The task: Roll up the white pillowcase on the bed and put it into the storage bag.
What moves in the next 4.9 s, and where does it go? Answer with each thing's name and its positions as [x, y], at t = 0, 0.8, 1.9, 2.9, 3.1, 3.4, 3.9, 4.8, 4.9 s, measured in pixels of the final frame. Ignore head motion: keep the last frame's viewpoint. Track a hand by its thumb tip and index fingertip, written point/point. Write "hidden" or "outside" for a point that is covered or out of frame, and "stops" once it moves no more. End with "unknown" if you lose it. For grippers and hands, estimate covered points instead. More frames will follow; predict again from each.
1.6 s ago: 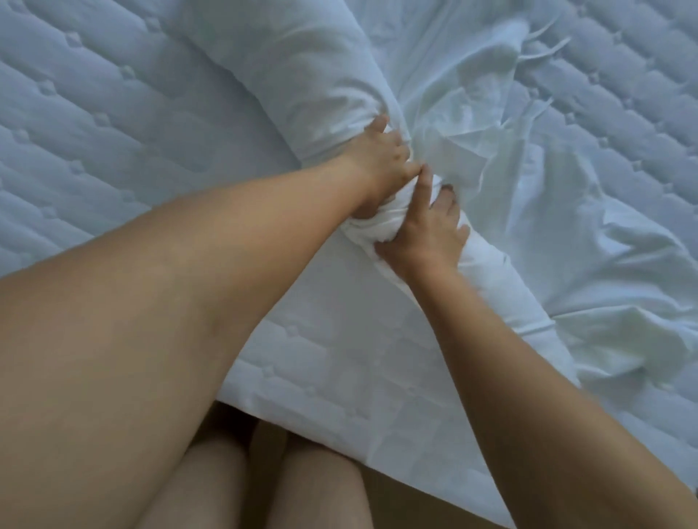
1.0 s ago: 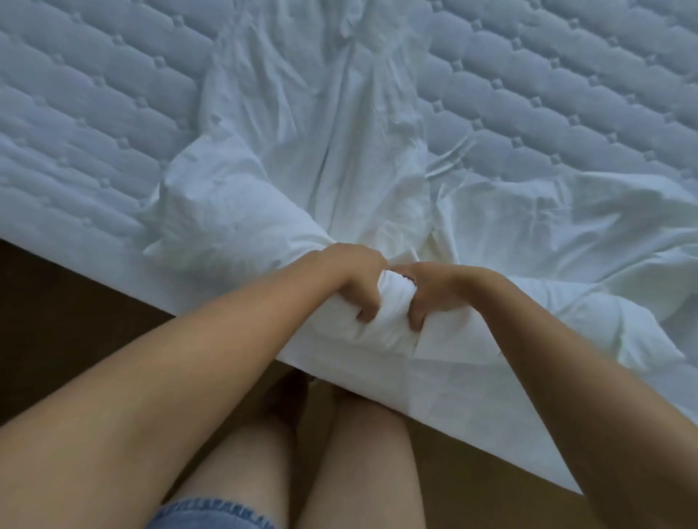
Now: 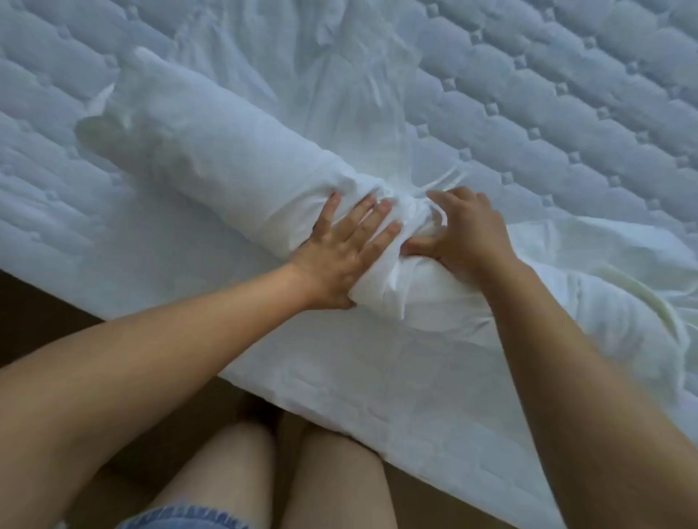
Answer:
white pillowcase with ties and gold lettering: [398, 245] [425, 194] [354, 277] [433, 268] [422, 275] [420, 264] [336, 226] [267, 198] [263, 193]
left hand: [354, 297]/[387, 219] [413, 216]/[399, 172] [327, 314]/[373, 230] [415, 270]/[434, 216] [402, 282]/[433, 235] [388, 294]/[427, 250] [362, 300]/[346, 187] [357, 301]/[358, 200] [354, 303]/[344, 214]
right hand: [399, 239]/[422, 196] [407, 231]/[439, 171] [334, 337]/[371, 258] [593, 262]/[613, 319] [572, 250]/[613, 284] [488, 203]/[504, 161] [377, 219]/[351, 207] [297, 145]/[304, 164] [294, 146]/[306, 158]

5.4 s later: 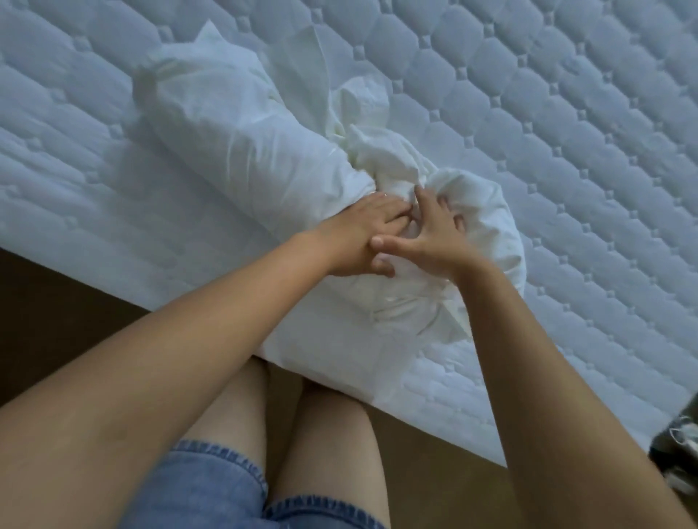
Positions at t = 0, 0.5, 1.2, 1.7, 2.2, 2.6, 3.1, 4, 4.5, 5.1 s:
white pillowcase with ties and gold lettering: [344, 191] [351, 209] [463, 235] [472, 296] [460, 293] [414, 268] [417, 252] [401, 280] [403, 272] [415, 262]
left hand: [394, 270]/[404, 220] [313, 179]/[196, 117] [533, 177]/[516, 161] [533, 269]/[553, 233] [507, 261]/[502, 252] [458, 274]/[433, 185] [441, 223]/[418, 173] [389, 238]/[347, 214] [391, 224]/[363, 202] [354, 281]/[336, 270]
right hand: [360, 244]/[414, 184] [356, 273]/[401, 182] [360, 272]/[410, 218] [418, 341]/[483, 340] [485, 337]/[496, 311] [454, 252]/[465, 219] [461, 219]/[478, 188] [477, 290]/[483, 294] [411, 206]/[452, 151] [387, 287]/[439, 248]

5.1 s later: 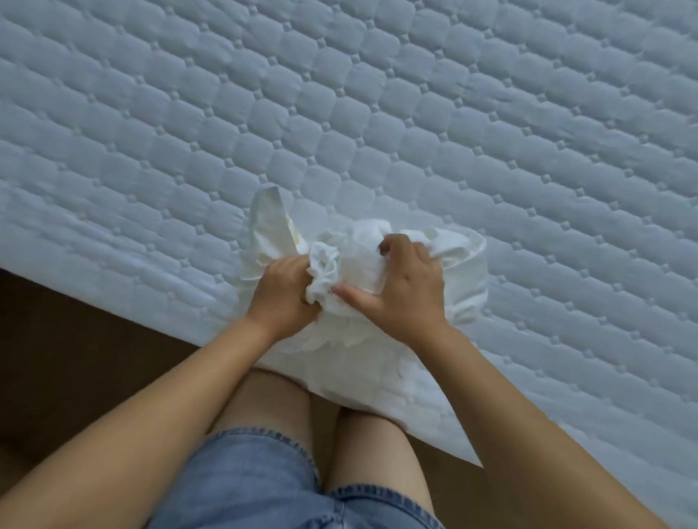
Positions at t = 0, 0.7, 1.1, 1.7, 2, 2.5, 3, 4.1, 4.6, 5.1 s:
white pillowcase with ties and gold lettering: [365, 267] [299, 277] [280, 264] [333, 291] [354, 298] [356, 298] [361, 296] outside outside outside
left hand: [321, 289]/[313, 286] [238, 246]/[209, 276] [204, 228]/[200, 229] [331, 280]/[297, 257] [365, 301]/[326, 250] [362, 308]/[341, 262] [370, 299]/[368, 275] outside outside outside
right hand: [334, 285]/[379, 252] [253, 311]/[277, 285] [282, 311]/[296, 287] [326, 328]/[341, 312] [364, 285]/[445, 305] [363, 276]/[433, 288] [381, 281]/[402, 285] outside outside outside

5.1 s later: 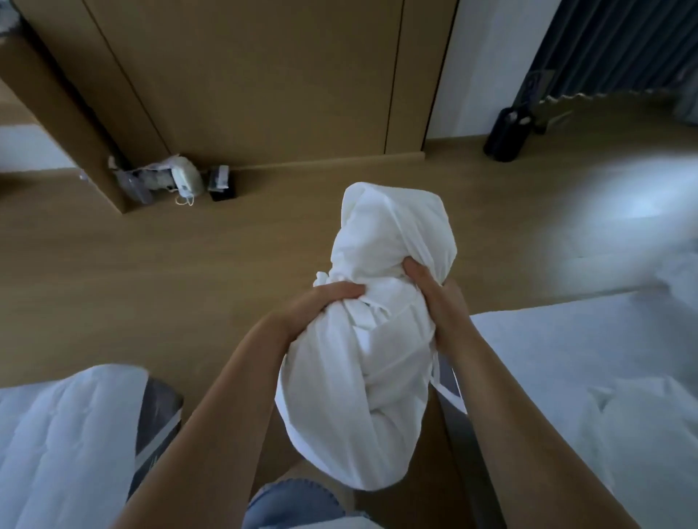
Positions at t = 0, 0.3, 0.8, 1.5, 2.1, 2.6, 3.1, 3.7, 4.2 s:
white pillowcase with ties and gold lettering: [371, 327] [430, 242] [505, 154] [627, 106] outside outside outside outside outside
left hand: [369, 291]/[363, 293] [452, 159]/[440, 175] [537, 71]/[529, 82] [666, 20]/[661, 30] outside outside outside outside outside
right hand: [401, 260]/[410, 261] [482, 150]/[471, 177] [561, 63]/[553, 89] [695, 10]/[690, 46] outside outside outside outside outside

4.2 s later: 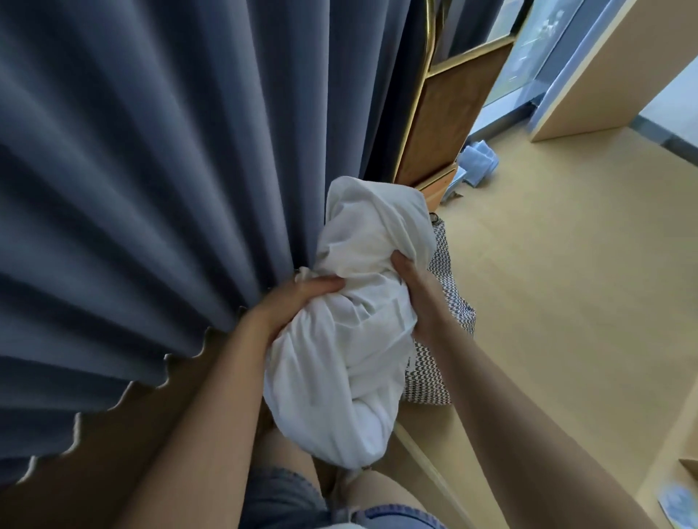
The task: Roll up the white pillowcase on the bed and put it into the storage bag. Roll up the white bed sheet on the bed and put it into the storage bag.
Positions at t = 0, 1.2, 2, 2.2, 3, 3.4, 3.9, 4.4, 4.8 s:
white pillowcase with ties and gold lettering: [354, 316] [328, 343] [314, 338] [328, 343] [403, 353] [399, 365] [399, 365] hidden hidden
houndstooth storage bag: [442, 322] [442, 322] [402, 333] [404, 336] [401, 312] [397, 306] [406, 310] [436, 398] [436, 398]
left hand: [346, 275]/[341, 278] [321, 291]/[319, 288] [314, 300]/[305, 296] [329, 303]/[318, 298] [410, 333]/[403, 337] [400, 362]/[391, 358] [409, 396]/[404, 396] outside outside
right hand: [387, 255]/[385, 256] [364, 281]/[355, 305] [350, 363]/[364, 371] [367, 372]/[380, 380] [442, 335]/[448, 337] [450, 349]/[453, 351] [435, 381]/[451, 369] outside outside

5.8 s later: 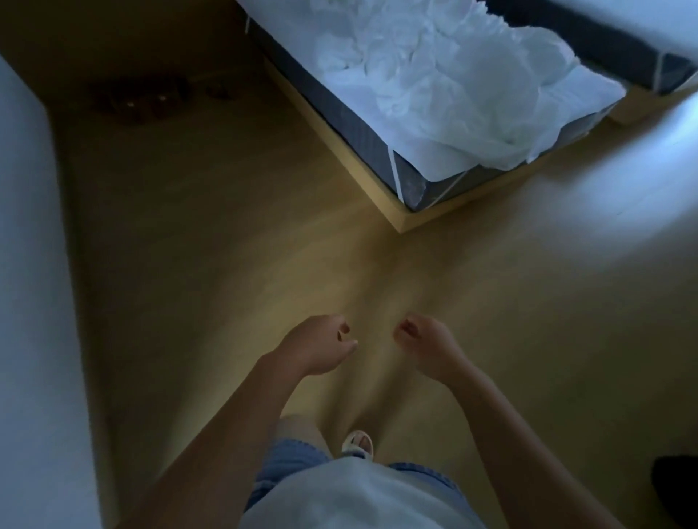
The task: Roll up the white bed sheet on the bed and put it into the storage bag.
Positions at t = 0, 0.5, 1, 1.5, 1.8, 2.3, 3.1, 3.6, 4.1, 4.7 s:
large crumpled white bed sheet: [458, 82] [458, 82] [458, 82] [458, 82] [458, 82] [436, 78] [468, 50] [460, 43] stops
left hand: [357, 339]/[347, 330] [377, 177]/[371, 180] [413, 99]/[408, 103] [421, 68]/[414, 73] [416, 77]/[412, 61] [426, 51]/[426, 46] [475, 0]/[479, 6] outside outside outside
right hand: [395, 333]/[405, 343] [399, 186]/[401, 191] [426, 108]/[427, 110] [430, 66]/[430, 72] [424, 65]/[427, 70] [418, 66]/[427, 67] [458, 7]/outside outside outside outside

